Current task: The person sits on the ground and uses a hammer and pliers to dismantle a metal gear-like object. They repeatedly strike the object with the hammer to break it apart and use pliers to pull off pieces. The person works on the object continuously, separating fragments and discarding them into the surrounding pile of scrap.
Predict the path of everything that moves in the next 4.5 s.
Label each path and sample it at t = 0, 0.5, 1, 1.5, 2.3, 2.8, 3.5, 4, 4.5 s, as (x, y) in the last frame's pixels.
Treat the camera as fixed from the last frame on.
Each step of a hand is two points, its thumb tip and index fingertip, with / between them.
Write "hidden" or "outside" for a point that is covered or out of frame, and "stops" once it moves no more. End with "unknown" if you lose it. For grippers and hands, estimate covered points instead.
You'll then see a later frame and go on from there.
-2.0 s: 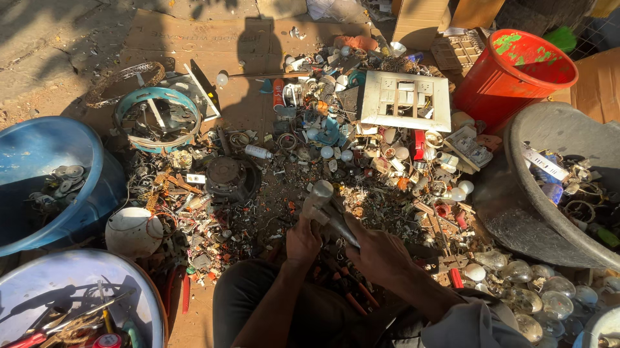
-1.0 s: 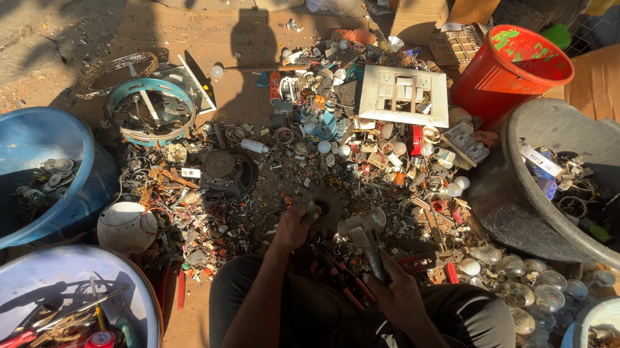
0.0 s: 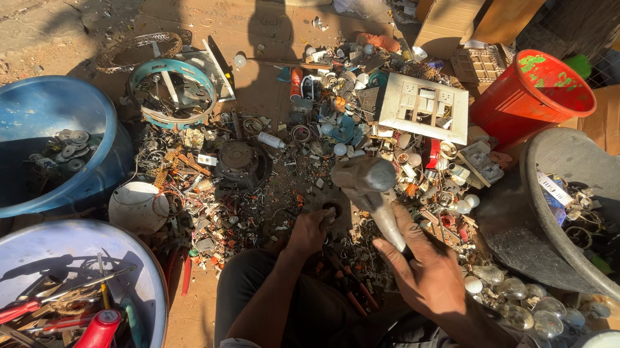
metal hammer: (376, 199) (372, 244) (351, 265) (350, 273) (350, 273) (350, 273) (354, 268) (357, 259) (380, 174)
small dark laminated metal part: (327, 215) (328, 215) (311, 211) (314, 213) (318, 226) (326, 209) (325, 199) (327, 194) (331, 203)
left hand: (331, 219)/(333, 211) (330, 217)/(330, 210) (310, 204)/(310, 213) (323, 207)/(322, 217) (296, 198)/(301, 210) (328, 200)/(331, 198) (328, 198)/(322, 197) (331, 200)/(327, 191) (334, 209)/(331, 204)
right hand: (382, 249)/(396, 217) (363, 272)/(369, 260) (342, 279)/(356, 261) (331, 249)/(336, 233) (328, 245)/(335, 232) (345, 227)/(349, 214) (344, 281)/(359, 271) (347, 271)/(342, 274) (374, 216)/(385, 194)

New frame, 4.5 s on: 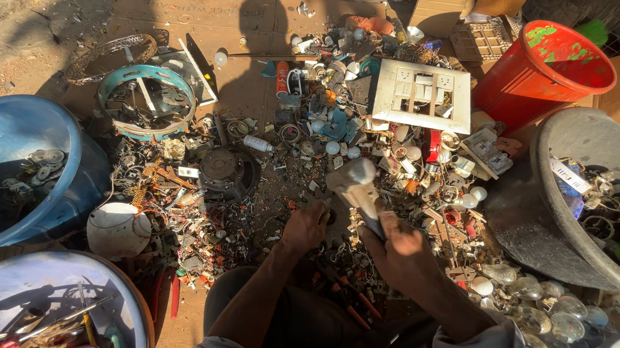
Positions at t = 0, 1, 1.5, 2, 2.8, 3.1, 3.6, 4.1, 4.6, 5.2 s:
metal hammer: (361, 196) (357, 223) (360, 228) (363, 231) (458, 268) (390, 218) (380, 268) (347, 280) (348, 282) (349, 277)
small dark laminated metal part: (324, 211) (325, 220) (326, 216) (323, 220) (328, 212) (319, 204) (295, 189) (309, 216) (316, 219) (302, 210)
left hand: (328, 217)/(324, 211) (328, 222)/(324, 219) (331, 222)/(323, 224) (328, 219)/(327, 216) (329, 218)/(324, 219) (317, 212)/(315, 208) (299, 191)/(295, 194) (312, 220)/(298, 205) (316, 235)/(311, 215) (307, 225)/(310, 215)
right hand: (364, 233)/(376, 205) (359, 246)/(373, 227) (360, 257)/(370, 234) (359, 259)/(372, 232) (395, 265)/(405, 254) (377, 256)/(390, 239) (370, 289)/(373, 285) (346, 300)/(343, 297) (344, 298)/(347, 303) (340, 305)/(349, 299)

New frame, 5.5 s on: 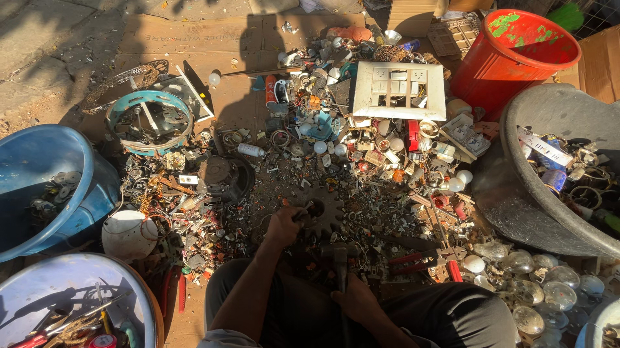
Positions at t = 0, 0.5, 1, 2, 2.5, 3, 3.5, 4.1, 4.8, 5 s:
metal hammer: (340, 266) (334, 235) (331, 216) (341, 277) (342, 283) stops
small dark laminated metal part: (301, 213) (300, 213) (299, 211) (296, 216) (291, 219) (240, 193) (246, 203) (259, 202) (261, 207) (258, 208)
left hand: (302, 223)/(303, 212) (305, 225)/(291, 199) (305, 225)/(292, 199) (298, 218)/(299, 212) (286, 219)/(288, 212) (249, 196)/(246, 191) (255, 201)/(251, 199) (273, 201)/(269, 204) (267, 206)/(263, 207) (267, 204)/(262, 209)
right hand: (333, 293)/(343, 288) (335, 271)/(343, 247) (328, 253)/(339, 227) (339, 297)/(348, 296) (294, 216)/(299, 202) (287, 190)/(291, 178) (290, 193)/(290, 184) (285, 193)/(287, 181) (289, 200)/(290, 188) (293, 193)/(295, 183)

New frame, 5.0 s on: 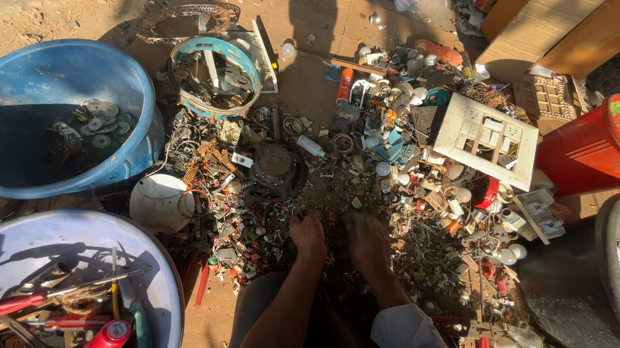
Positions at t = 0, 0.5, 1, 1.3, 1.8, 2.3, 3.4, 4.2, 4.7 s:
small dark laminated metal part: (299, 214) (304, 206) (304, 218) (304, 226) (363, 244) (390, 287) (374, 296) (393, 289) (407, 236)
left hand: (312, 214)/(301, 215) (315, 212)/(298, 213) (322, 230)/(315, 229) (316, 222)/(309, 220) (357, 234)/(363, 237) (394, 287)/(396, 281) (326, 226)/(320, 218) (389, 285)/(394, 277) (295, 221)/(287, 211)
right hand: (364, 224)/(369, 213) (352, 233)/(354, 219) (363, 225)/(366, 213) (366, 231)/(371, 218) (375, 250)/(373, 238) (393, 289)/(382, 278) (370, 307)/(379, 280) (394, 294)/(392, 276) (396, 249)/(407, 235)

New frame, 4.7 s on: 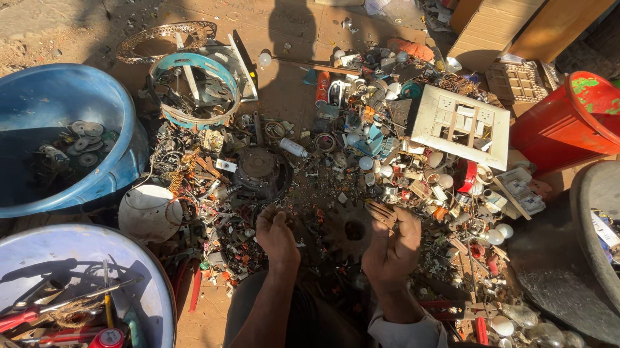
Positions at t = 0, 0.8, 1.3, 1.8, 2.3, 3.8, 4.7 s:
small dark laminated metal part: (380, 213) (357, 228) (346, 235) (370, 262) (375, 277) (334, 242) (325, 243)
red-handled pliers: hidden hidden hidden hidden hidden (392, 330) (347, 283)
left hand: (279, 212)/(271, 204) (290, 206)/(285, 201) (345, 232)/(350, 226) (364, 253)/(371, 249) (372, 260)/(378, 257) (323, 227)/(334, 233) (319, 226)/(321, 234)
right hand: (370, 225)/(380, 212) (346, 213)/(350, 197) (353, 242)/(350, 223) (370, 277)/(379, 252) (371, 291)/(378, 266) (405, 264)/(403, 260) (353, 293)/(347, 287)

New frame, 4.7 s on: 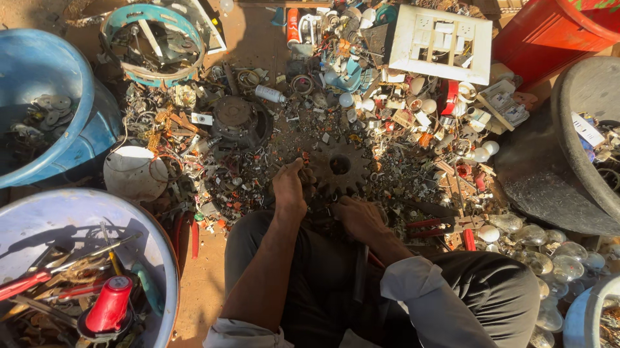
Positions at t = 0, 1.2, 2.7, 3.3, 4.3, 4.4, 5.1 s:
small dark laminated metal part: (306, 177) (315, 179) (321, 181) (325, 172) (330, 173) (330, 173) (301, 181)
red-handled pliers: (334, 213) (342, 196) (337, 193) (340, 217) (347, 210) (346, 210) (344, 206)
left hand: (298, 161)/(301, 169) (302, 164)/(312, 167) (302, 167)/(322, 176) (319, 162)/(326, 156) (337, 185)/(327, 163) (339, 185)/(327, 164) (301, 163)/(293, 166)
right hand: (341, 220)/(335, 217) (350, 202)/(344, 197) (339, 204)/(341, 190) (343, 227)/(344, 214) (348, 231)/(348, 218) (347, 232)/(347, 218) (347, 225)/(345, 221)

